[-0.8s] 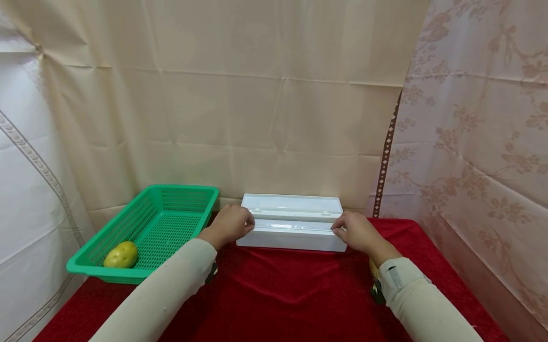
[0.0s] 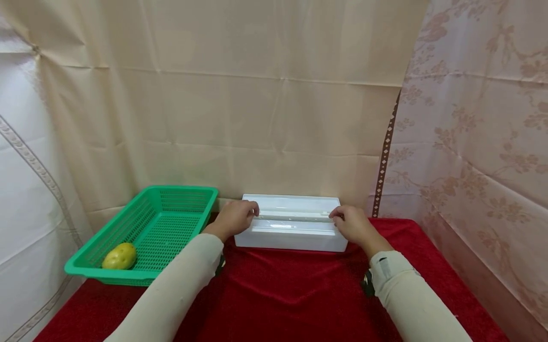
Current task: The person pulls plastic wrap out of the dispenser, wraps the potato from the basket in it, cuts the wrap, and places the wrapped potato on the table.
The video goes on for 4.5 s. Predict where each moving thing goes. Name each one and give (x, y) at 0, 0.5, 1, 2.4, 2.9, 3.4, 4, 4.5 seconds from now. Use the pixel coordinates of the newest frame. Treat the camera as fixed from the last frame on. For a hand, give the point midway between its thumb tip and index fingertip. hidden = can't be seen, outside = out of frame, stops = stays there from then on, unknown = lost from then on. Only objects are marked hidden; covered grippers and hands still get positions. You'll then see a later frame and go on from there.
clear plastic wrap sheet: (292, 220) (292, 219) (290, 216) (293, 203) (294, 196) (295, 191) (297, 186) (297, 183)
left hand: (255, 215) (255, 217) (250, 212) (244, 188) (244, 179) (243, 170) (239, 161) (237, 156)
right hand: (332, 219) (332, 221) (335, 217) (348, 196) (352, 188) (357, 179) (364, 169) (372, 164)

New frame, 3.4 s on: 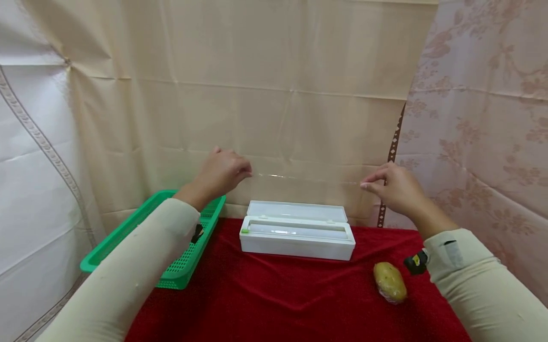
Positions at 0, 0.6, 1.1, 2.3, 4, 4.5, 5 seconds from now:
clear plastic wrap sheet: (302, 197) (304, 192) (305, 189) (305, 212) (300, 299) (301, 296) (300, 301)
left hand: (252, 176) (249, 167) (248, 162) (235, 198) outside outside outside
right hand: (362, 187) (369, 177) (377, 172) (397, 213) unknown

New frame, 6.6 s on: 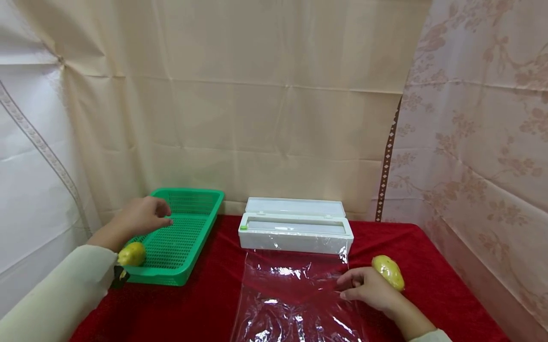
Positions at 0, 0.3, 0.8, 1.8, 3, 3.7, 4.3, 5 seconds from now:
yellow potato: (131, 256) (131, 256) (133, 255) hidden (246, 242) (294, 302) (301, 307) (300, 308)
left hand: (172, 220) (156, 234) (140, 249) unknown

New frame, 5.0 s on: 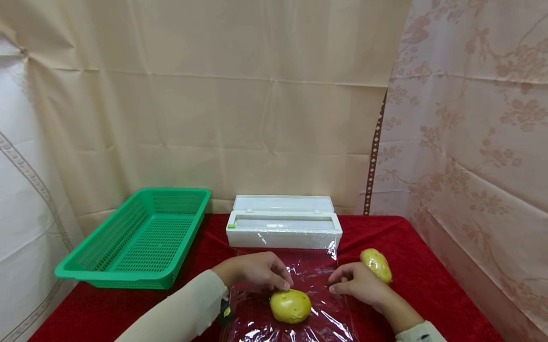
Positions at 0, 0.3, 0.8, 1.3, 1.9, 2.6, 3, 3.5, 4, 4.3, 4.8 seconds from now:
clear plastic wrap sheet: (287, 295) (287, 295) (287, 293) (287, 293) (287, 284) (287, 281) stops
left hand: (290, 287) (271, 295) outside outside (238, 325) (242, 301) (242, 296) (245, 299) (247, 299) (248, 298) (246, 304)
right hand: (330, 286) (331, 288) (343, 341) outside (349, 330) (342, 304) (338, 300) (334, 303) (335, 304) (336, 304) (336, 309)

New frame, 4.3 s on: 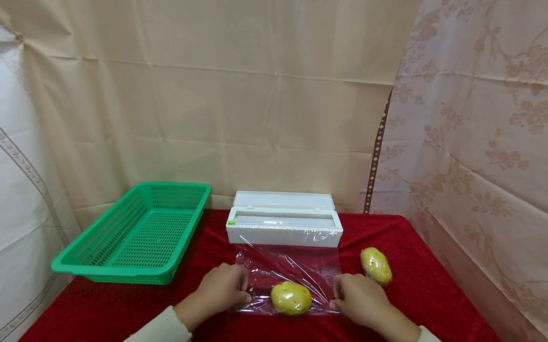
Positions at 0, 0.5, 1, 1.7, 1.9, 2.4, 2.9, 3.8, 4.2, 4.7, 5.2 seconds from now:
yellow potato: (291, 298) (291, 298) (291, 298) (292, 299) (292, 298) (291, 296) (290, 287) (285, 273) (286, 270) stops
clear plastic wrap sheet: (289, 278) (288, 278) (288, 279) (288, 275) (287, 274) (287, 272) (285, 268) (284, 269) (284, 267) stops
left hand: (248, 296) (246, 301) (247, 311) (284, 311) (283, 304) (283, 297) (282, 282) (276, 262) stops
right hand: (336, 303) (337, 308) (334, 310) (309, 316) (305, 312) (305, 297) (302, 283) (293, 268) (296, 263) stops

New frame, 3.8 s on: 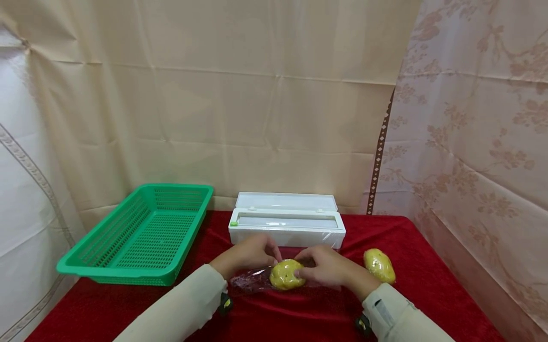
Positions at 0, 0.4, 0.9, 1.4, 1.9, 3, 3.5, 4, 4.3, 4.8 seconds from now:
clear plastic wrap sheet: (287, 271) (286, 268) (286, 267) (287, 266) (306, 263) stops
left hand: (278, 264) (282, 265) (281, 263) (282, 262) (252, 227) (238, 224) stops
right hand: (295, 269) (298, 265) (297, 263) (299, 262) (298, 250) (238, 221) (233, 222) (235, 224) (238, 224) (241, 225)

